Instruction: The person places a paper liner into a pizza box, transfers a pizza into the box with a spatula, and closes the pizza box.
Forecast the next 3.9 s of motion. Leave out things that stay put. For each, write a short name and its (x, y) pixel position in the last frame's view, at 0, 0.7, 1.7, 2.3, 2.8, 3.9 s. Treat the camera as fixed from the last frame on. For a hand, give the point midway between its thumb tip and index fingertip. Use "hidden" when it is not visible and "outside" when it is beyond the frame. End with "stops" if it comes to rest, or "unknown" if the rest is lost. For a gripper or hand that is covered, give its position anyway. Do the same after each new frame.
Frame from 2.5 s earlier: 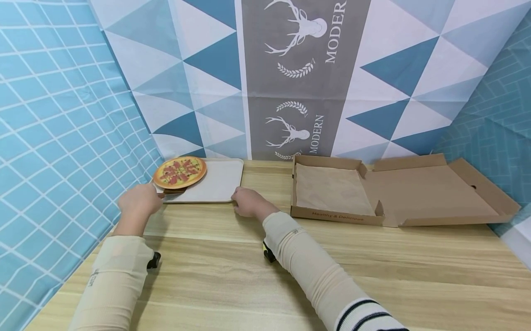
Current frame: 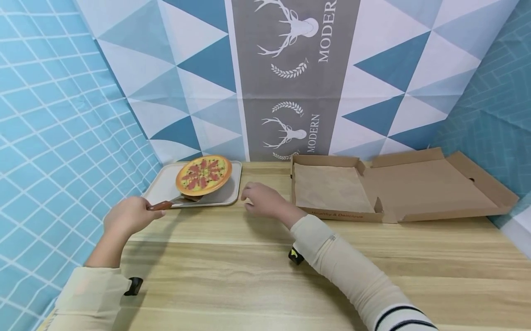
toy pizza: (203, 175) (226, 175) (263, 175) (283, 172) (298, 174) (322, 180)
metal spatula with wooden handle: (182, 199) (199, 197) (229, 194) (247, 188) (262, 185) (290, 187)
left hand: (151, 220) (169, 214) (198, 206) (217, 198) (235, 192) (262, 187)
right hand: (239, 204) (261, 212) (315, 207) (347, 204) (369, 206) (378, 208)

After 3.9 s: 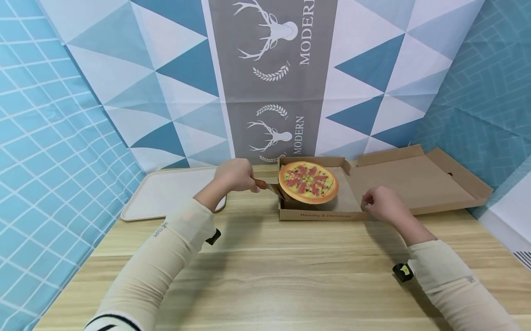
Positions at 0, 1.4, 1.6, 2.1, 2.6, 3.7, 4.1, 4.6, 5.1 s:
metal spatula with wooden handle: (276, 190) (285, 185) (284, 185) (285, 184) (283, 183) (275, 185) (270, 185) (267, 186) (262, 186)
left hand: (248, 191) (263, 179) (263, 179) (264, 174) (262, 172) (251, 167) (247, 162) (251, 165) (241, 166)

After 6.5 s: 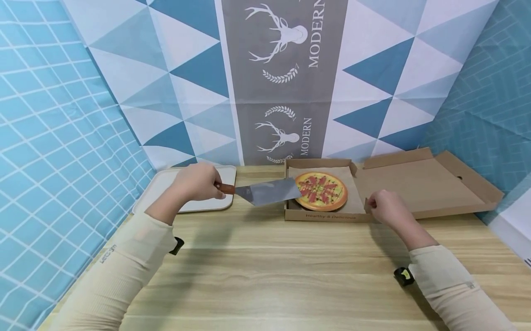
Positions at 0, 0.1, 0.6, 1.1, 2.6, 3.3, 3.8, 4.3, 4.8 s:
metal spatula with wooden handle: (253, 193) (253, 194) (243, 196) (235, 196) (195, 199) (183, 200) (175, 201) stops
left hand: (214, 197) (213, 200) (203, 207) (196, 209) (166, 217) (151, 220) (147, 218) stops

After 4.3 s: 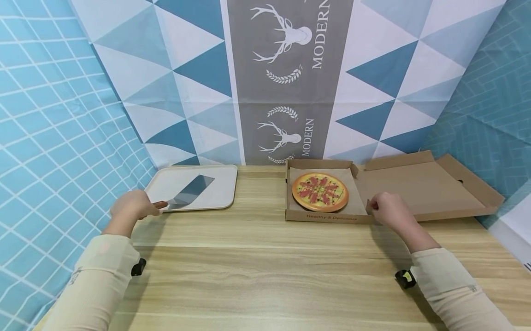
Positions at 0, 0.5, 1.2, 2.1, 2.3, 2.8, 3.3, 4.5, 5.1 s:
left hand: (147, 215) (145, 214) (166, 202) (239, 188) (252, 189) (274, 185) (279, 178) (282, 176) (279, 182)
right hand: (372, 212) (369, 212) (370, 211) (413, 198) (429, 200) (460, 206) (466, 210) (443, 202) (440, 199)

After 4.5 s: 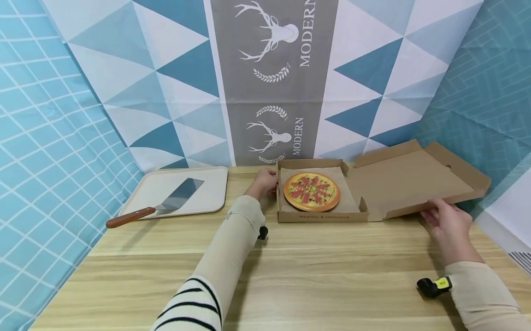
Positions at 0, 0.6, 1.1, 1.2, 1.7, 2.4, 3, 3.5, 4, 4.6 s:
toy pizza: (311, 191) (309, 196) (306, 200) (305, 201) (303, 205) (303, 210) (304, 212) stops
brown cardboard pizza box: (356, 188) (354, 190) (351, 191) (351, 190) (347, 191) (343, 191) (340, 191) (340, 190) (339, 191) (334, 189)
left hand: (273, 177) (270, 182) (268, 189) (267, 192) (262, 198) (263, 207) (264, 214) (246, 186) (252, 191) (248, 199)
right hand: (432, 197) (429, 194) (424, 191) (422, 190) (416, 185) (405, 179) (394, 172) (392, 173) (387, 180) (381, 173)

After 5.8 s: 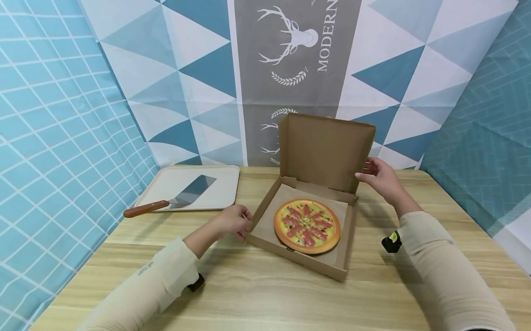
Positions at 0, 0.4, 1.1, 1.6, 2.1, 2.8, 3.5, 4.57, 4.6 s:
brown cardboard pizza box: (317, 191) (311, 191) (305, 190) (304, 191) (304, 189) (303, 183) (303, 181) (304, 188) (303, 188)
left hand: (245, 226) (246, 236) (254, 176) (259, 158) (261, 155) (259, 148) (256, 144) (258, 163) (258, 164)
right hand: (358, 165) (352, 166) (339, 165) (337, 164) (339, 159) (338, 150) (338, 150) (340, 161) (340, 162)

